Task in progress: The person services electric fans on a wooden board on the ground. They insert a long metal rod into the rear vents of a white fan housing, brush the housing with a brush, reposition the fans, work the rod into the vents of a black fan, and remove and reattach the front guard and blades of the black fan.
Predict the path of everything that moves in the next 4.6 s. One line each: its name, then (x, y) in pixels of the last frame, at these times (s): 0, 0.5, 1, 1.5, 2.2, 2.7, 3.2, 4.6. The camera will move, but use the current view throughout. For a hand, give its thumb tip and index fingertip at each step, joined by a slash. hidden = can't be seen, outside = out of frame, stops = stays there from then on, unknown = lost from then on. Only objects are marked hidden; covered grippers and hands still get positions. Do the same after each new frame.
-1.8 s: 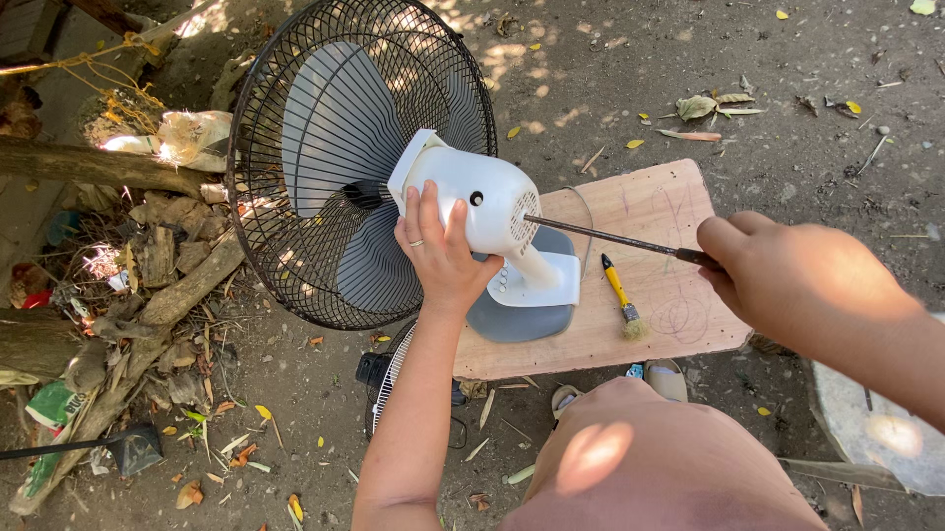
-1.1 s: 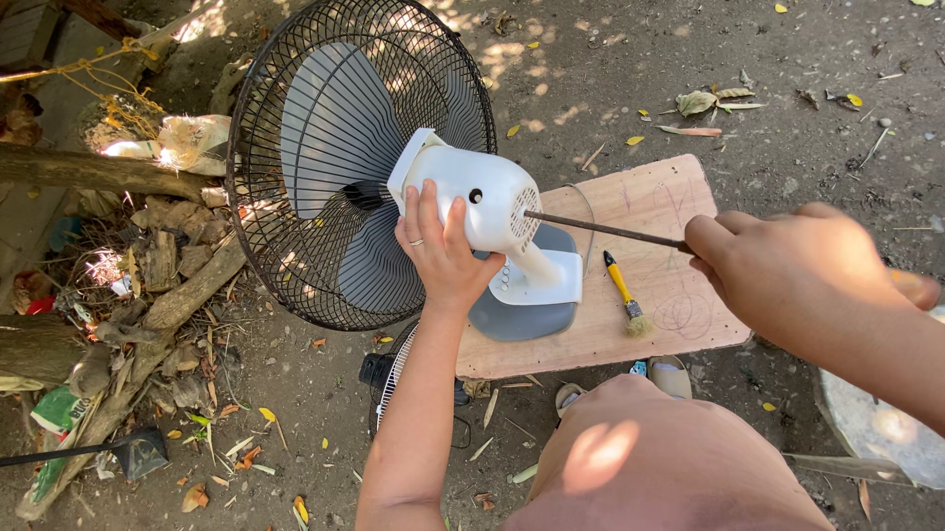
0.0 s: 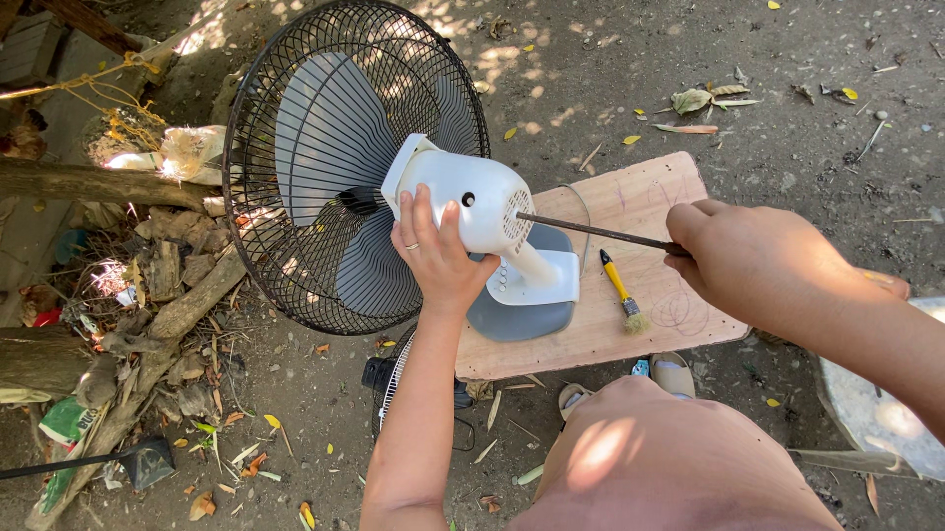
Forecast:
long screwdriver with brown handle: (667, 246) (665, 245) (656, 254) (737, 283) (663, 288) (640, 270) (651, 262) (659, 230)
left hand: (495, 241)/(449, 203) (494, 240)/(452, 202) (498, 241)/(451, 202) (500, 254)/(455, 211) (485, 257)/(434, 212) (485, 256)/(433, 211) (488, 254)/(435, 206) (486, 255)/(470, 203)
right hand: (669, 257)/(696, 244) (666, 256)/(688, 238) (649, 251)/(669, 273) (744, 271)/(730, 280) (721, 328)/(711, 291) (703, 308)/(685, 271) (717, 302)/(693, 264) (744, 254)/(719, 217)

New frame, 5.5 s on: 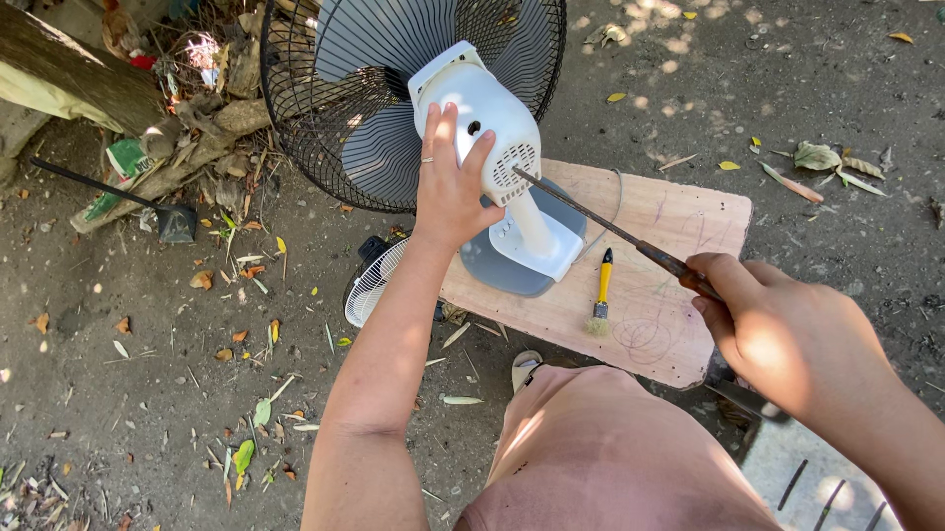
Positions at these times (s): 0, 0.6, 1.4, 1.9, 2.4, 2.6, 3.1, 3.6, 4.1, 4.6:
long screwdriver with brown handle: (642, 246) (641, 249) (633, 248) (646, 252) (645, 250) (647, 247) (645, 251) (662, 240) (673, 240) (664, 241)
left hand: (502, 201)/(493, 132) (502, 200)/(492, 134) (512, 190)/(499, 125) (522, 186)/(515, 120) (528, 182)/(522, 116) (526, 179)/(522, 112) (528, 185)/(528, 118) stops
right hand: (695, 304)/(700, 271) (690, 309)/(702, 281) (683, 315)/(706, 290) (693, 310)/(710, 317) (684, 305)/(712, 326) (674, 321)/(730, 297) (692, 298)/(707, 319) (706, 303)/(731, 302) (726, 302)/(755, 300) (707, 298)/(733, 291)

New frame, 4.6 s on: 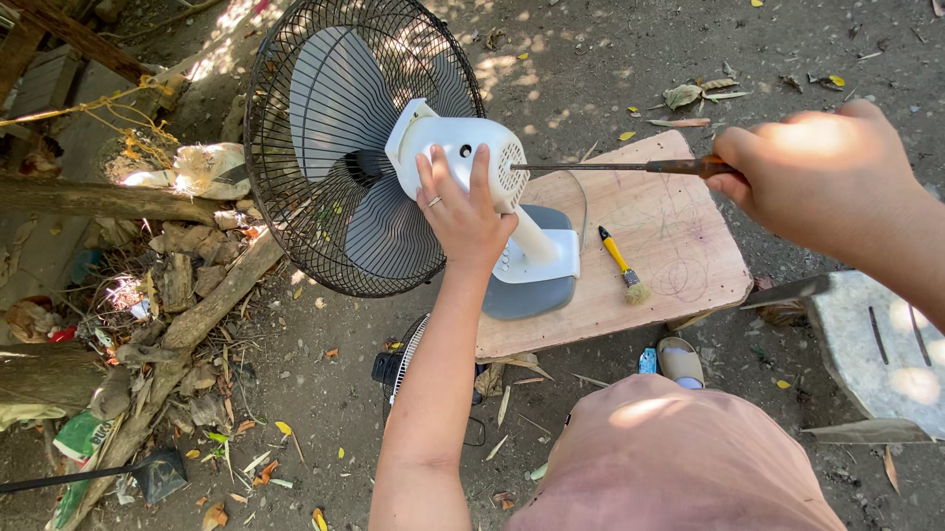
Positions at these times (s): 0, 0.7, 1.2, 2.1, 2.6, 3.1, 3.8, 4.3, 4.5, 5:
long screwdriver with brown handle: (653, 167) (644, 182) (643, 177) (641, 183) (638, 184) (640, 167) (636, 178) (640, 199) (632, 195) (621, 203)
left hand: (505, 208)/(482, 148) (502, 209)/(478, 148) (499, 208)/(476, 149) (500, 209)/(475, 150) (501, 206)/(474, 148) (505, 206)/(476, 150) (505, 207)/(474, 148) (496, 211)/(470, 154) (493, 211)/(466, 154) (490, 208)/(458, 157)
right hand: (720, 184)/(734, 168) (697, 204)/(712, 195) (702, 198)/(735, 192) (696, 213)/(725, 180) (685, 197)/(707, 194) (716, 187)/(732, 169) (702, 195)/(709, 182) (667, 196)/(696, 230) (698, 224)/(705, 203) (650, 223)/(686, 240)

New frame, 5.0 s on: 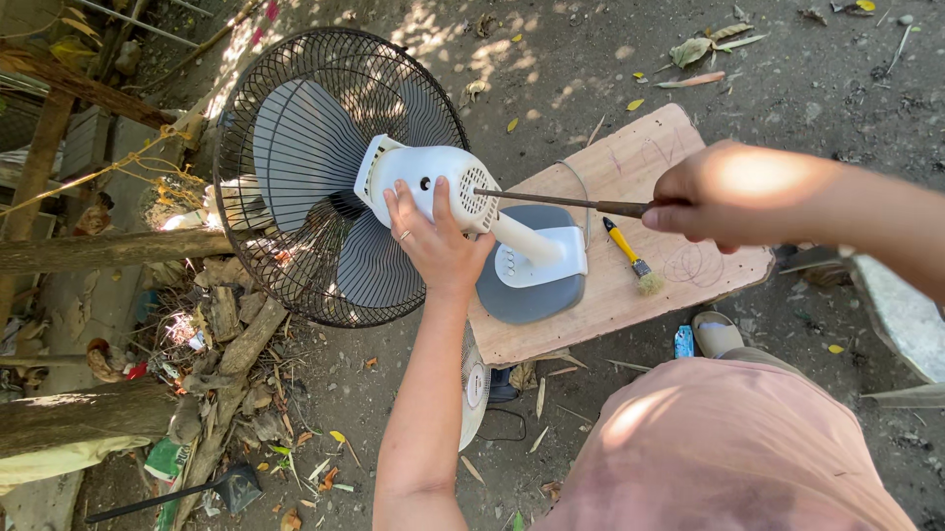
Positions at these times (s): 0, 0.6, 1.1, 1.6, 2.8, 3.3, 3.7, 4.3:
long screwdriver with brown handle: (608, 207) (606, 193) (631, 210) (699, 172) (659, 222) (649, 217) stops
left hand: (485, 219)/(440, 181) (490, 222)/(444, 182) (489, 228)/(442, 184) (506, 247)/(463, 205) (498, 239)/(451, 199) stops
right hand: (640, 225)/(683, 237) (692, 202)/(681, 192) (634, 200)/(665, 236) (737, 189)/(749, 193) (726, 245)/(710, 213) (715, 242)/(700, 209) (714, 239)/(698, 206) (724, 239)/(729, 214)

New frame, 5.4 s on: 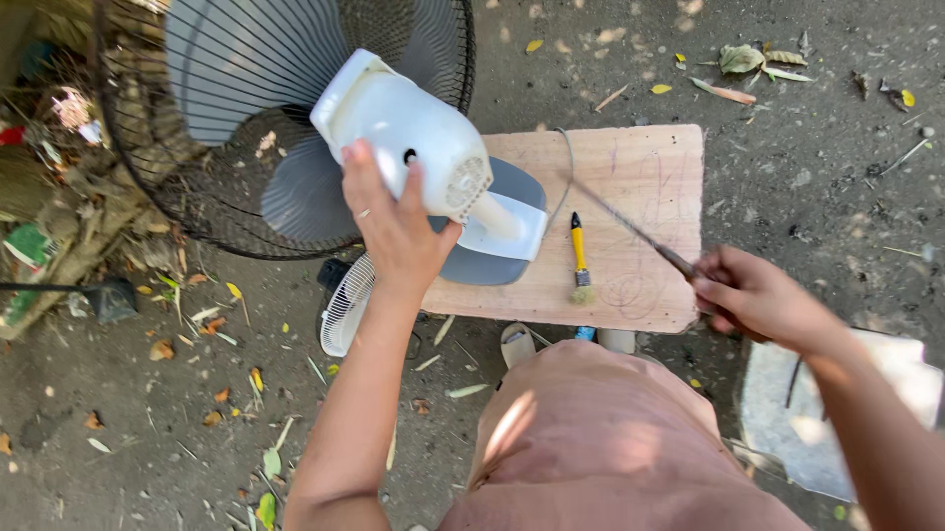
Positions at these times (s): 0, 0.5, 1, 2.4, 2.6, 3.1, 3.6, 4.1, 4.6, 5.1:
long screwdriver with brown handle: (661, 251) (607, 211) (604, 229) stops
yellow-handled paintbrush: (579, 257) (575, 264) (592, 263) (541, 265) (517, 262) (471, 233) (450, 272) (458, 242) (504, 267) (443, 263)
left hand: (460, 216)/(412, 163) (595, 303)/(565, 288) (585, 305)/(571, 286) (531, 331)/(508, 308) (529, 318)/(508, 295) (489, 344)/(476, 319) (480, 342)/(468, 318) (472, 361)/(460, 338) (491, 342)/(479, 314) (472, 355)/(462, 328)
right hand: (689, 283)/(686, 277) (601, 248)/(615, 214) (592, 257)/(585, 244) (538, 275)/(534, 265) (503, 270)/(505, 260) (455, 243)/(461, 233) (438, 261)/(435, 254) (442, 254)/(440, 245) (481, 268)/(486, 258) (428, 259)/(430, 250)

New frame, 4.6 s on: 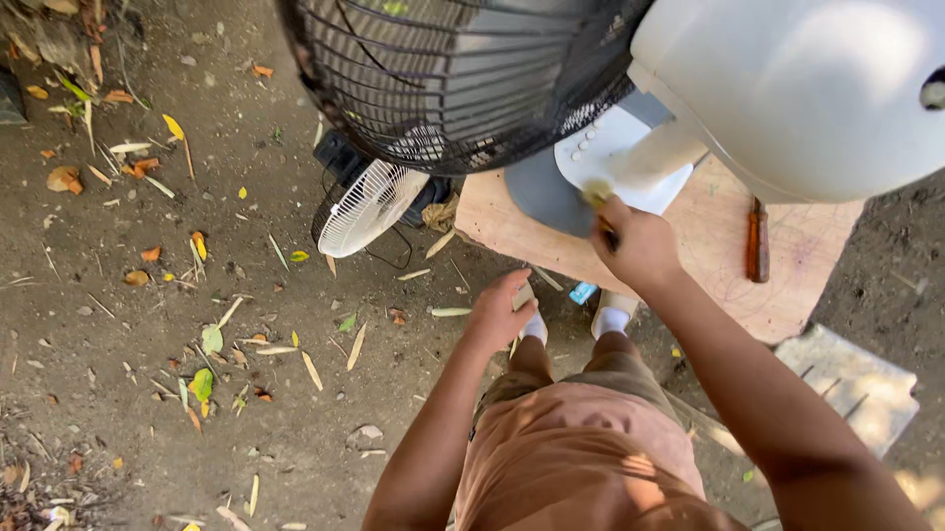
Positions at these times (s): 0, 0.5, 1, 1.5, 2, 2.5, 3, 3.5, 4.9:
yellow-handled paintbrush: (604, 218) (533, 194) (519, 192) (506, 191) (610, 136) (632, 175) (749, 156) outside outside
left hand: (542, 295)/(532, 258) (518, 306)/(510, 270) (504, 316)/(491, 283) (497, 324)/(486, 292) (436, 168)/(324, 115) (437, 62)/outside (419, 96)/(305, 36) (470, 116)/(338, 111) (710, 104)/outside
right hand: (576, 212)/(585, 202) (515, 183)/(519, 171) (529, 116)/(529, 111) (491, 178)/(498, 172) (588, 170)/(598, 147) (598, 162)/(608, 143) (756, 179)/(757, 154) outside outside

